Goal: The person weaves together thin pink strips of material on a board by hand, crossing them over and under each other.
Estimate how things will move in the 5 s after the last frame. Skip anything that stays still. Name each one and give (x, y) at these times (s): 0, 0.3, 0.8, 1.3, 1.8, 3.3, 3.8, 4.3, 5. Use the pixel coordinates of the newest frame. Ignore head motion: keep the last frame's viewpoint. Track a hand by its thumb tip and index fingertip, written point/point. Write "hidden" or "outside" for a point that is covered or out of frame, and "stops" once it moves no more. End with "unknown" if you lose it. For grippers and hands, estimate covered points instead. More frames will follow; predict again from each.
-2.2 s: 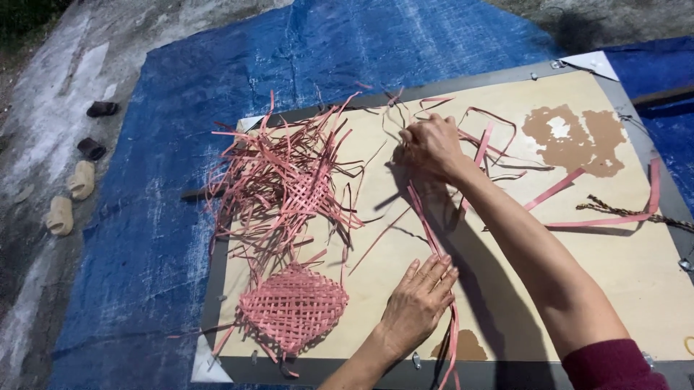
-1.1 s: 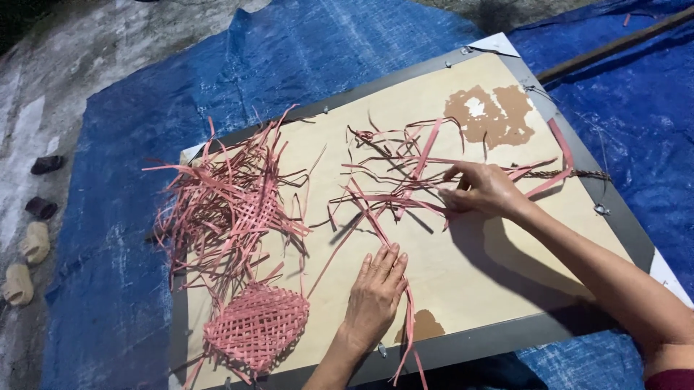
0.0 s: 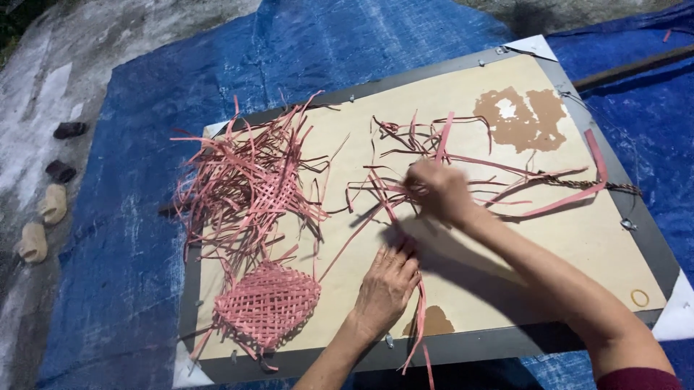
partly woven pink mat with long loose ends: (275, 192) (275, 192) (275, 192) (275, 192) (275, 192) (369, 119) (450, 129) (475, 156) (483, 170)
bunch of long pink strips: (410, 247) (414, 272) (412, 247) (410, 247) (414, 247) (423, 248) (423, 246) (418, 250) (441, 307)
thin pink strip: (349, 242) (342, 246) (438, 125) (466, 118) (418, 167) hidden hidden hidden hidden
left hand: (418, 275)/(417, 266) (405, 285)/(401, 286) (419, 279)/(422, 256) (417, 275)/(418, 253) (422, 277)/(422, 252) (424, 279)/(429, 255) (429, 280)/(430, 252) (423, 281)/(428, 258) (426, 298)/(429, 283)
right hand: (400, 177)/(410, 184) (370, 220)/(356, 212) (446, 115)/(450, 109) (465, 124)/(460, 119) (423, 171)/(425, 171) (385, 105)/(390, 107) (466, 114)/(481, 110) (483, 134)/(495, 118) (247, 188)/(218, 161)

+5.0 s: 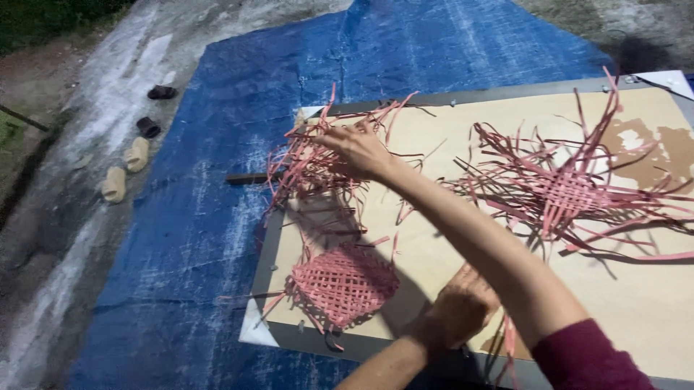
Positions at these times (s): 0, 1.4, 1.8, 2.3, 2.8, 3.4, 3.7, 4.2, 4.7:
bunch of long pink strips: (505, 320) (504, 324) (493, 260) (490, 260) (485, 245) (485, 253) (485, 256) (490, 260) (492, 266)
thin pink strip: hidden hidden hidden hidden hidden (398, 66) (443, 222) (408, 177) (537, 281)
tangle of loose pink strips: (323, 163) (349, 159) (370, 165) (362, 168) (358, 161) (349, 166) stops
left hand: (490, 307)/(495, 294) (481, 301)/(483, 296) (492, 295)/(507, 268) (493, 297)/(500, 269) (469, 297)/(480, 289) (484, 286)/(495, 264) (489, 291)/(495, 269) (494, 297)/(500, 270) (499, 298)/(503, 278)
right hand: (330, 164)/(311, 134) (361, 170)/(358, 154) (442, 139)/(447, 153) (431, 193)/(396, 166) (341, 176)/(343, 183) (397, 85)/(400, 83) (455, 223)/(444, 223) (403, 179)/(398, 177) (548, 285)/(532, 284)

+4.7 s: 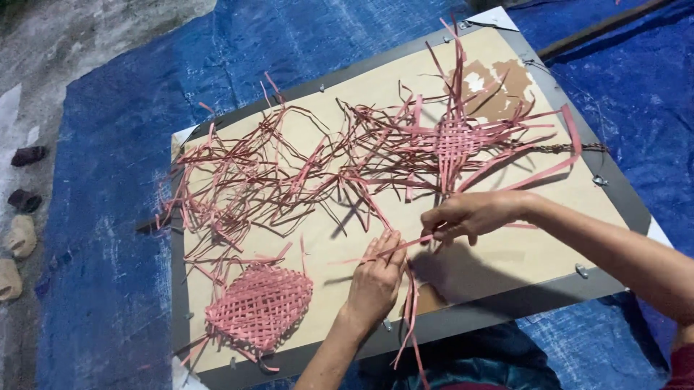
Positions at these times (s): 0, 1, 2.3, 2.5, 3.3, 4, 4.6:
bunch of long pink strips: (395, 235) (404, 232) (407, 246) (410, 246) (409, 247) stops
thin pink strip: (427, 238) (446, 222) (416, 244) stops
left hand: (408, 263)/(407, 243) (412, 264)/(412, 239) (424, 289)/(420, 263) (423, 288)/(420, 262) (417, 283)/(422, 264) (413, 290)/(422, 273) (435, 333)/(453, 317)
right hand: (435, 240)/(426, 242) (455, 226)/(450, 228) (425, 242)/(418, 243) (424, 240)/(418, 242) (425, 235)/(421, 241) (417, 252)/(420, 251) (415, 248)/(423, 254)

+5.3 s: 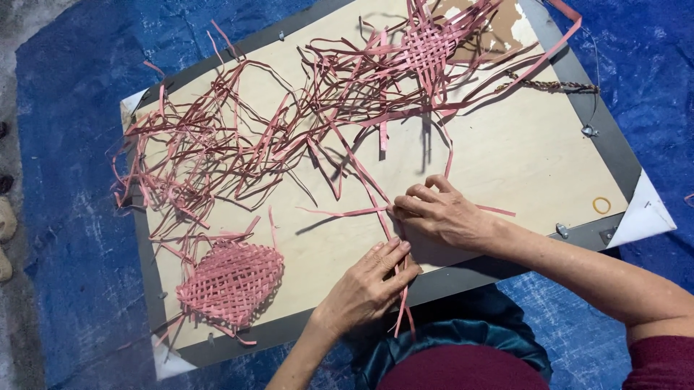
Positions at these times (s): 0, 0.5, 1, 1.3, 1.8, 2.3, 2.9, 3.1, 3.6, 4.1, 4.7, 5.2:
left hand: (405, 287)/(419, 267) (375, 259)/(391, 224) (376, 258)/(395, 223) (374, 259)/(397, 228) (376, 257)/(396, 228) (378, 257)/(397, 227) (383, 259)/(397, 238) (383, 259)/(398, 237) (379, 259)/(396, 233) (373, 257)/(395, 235) (376, 258)/(396, 236) (376, 259)/(392, 241)
right hand: (407, 220)/(393, 211) (405, 219)/(401, 216) (414, 219)/(409, 217) (422, 221)/(408, 220) (409, 233)/(399, 222) (411, 227)/(398, 221) (404, 224)/(391, 212) (411, 219)/(401, 216) (431, 215)/(401, 221) (416, 214)/(394, 219) unknown

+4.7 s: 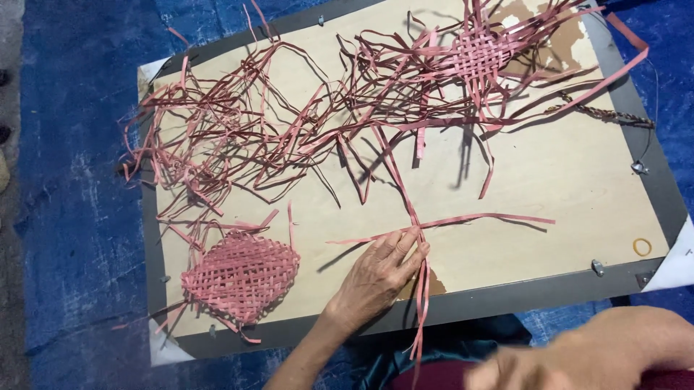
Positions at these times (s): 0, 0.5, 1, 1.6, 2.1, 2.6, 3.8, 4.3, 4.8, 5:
bunch of long pink strips: (418, 226) (412, 231) (415, 258) (412, 234) (420, 229) stops
thin pink strip: (432, 224) (429, 228) (487, 222) (427, 232) (435, 226) (437, 226) (436, 227) (438, 228) (433, 228) (433, 229)
thin pink strip: hidden hidden (294, 153) (331, 90) (456, 171) (452, 217) (454, 219) (447, 221) (435, 224) (435, 224)
left hand: (400, 265)/(425, 245) (401, 266)/(421, 249) (401, 274)/(409, 264) (420, 278)/(421, 254) (402, 269)/(426, 249) (397, 268)/(429, 248) (397, 268)/(430, 247) (401, 270)/(426, 250) (397, 271)/(431, 247) (402, 271)/(429, 245)

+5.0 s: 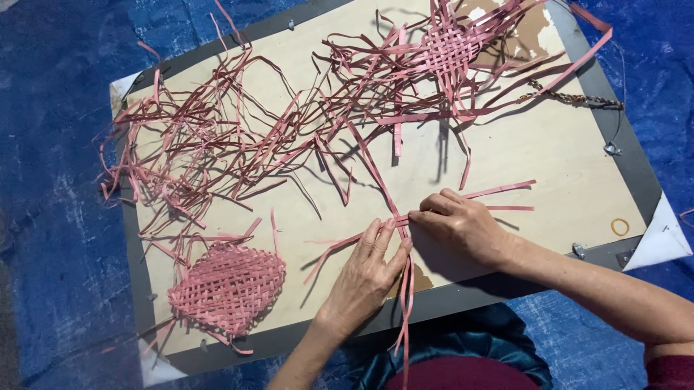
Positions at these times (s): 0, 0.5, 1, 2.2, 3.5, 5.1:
bunch of long pink strips: (400, 221) (400, 222) (399, 220) (393, 221) (390, 240) (389, 222)
thin pink strip: (412, 220) (411, 221) (410, 219) (409, 219) (459, 209) (409, 219)
thin pink strip: (414, 216) (417, 214) (416, 213) (409, 214) (449, 200) (407, 213)
left hand: (386, 265)/(409, 236) (389, 263)/(408, 237) (385, 264)/(401, 226) (392, 259)/(391, 243) (392, 248)/(388, 227) (386, 252)/(391, 220)
right hand: (423, 223)/(411, 215) (434, 221)/(414, 217) (434, 226)/(411, 215) (280, 151)/(280, 152) (243, 157)/(240, 144) outside

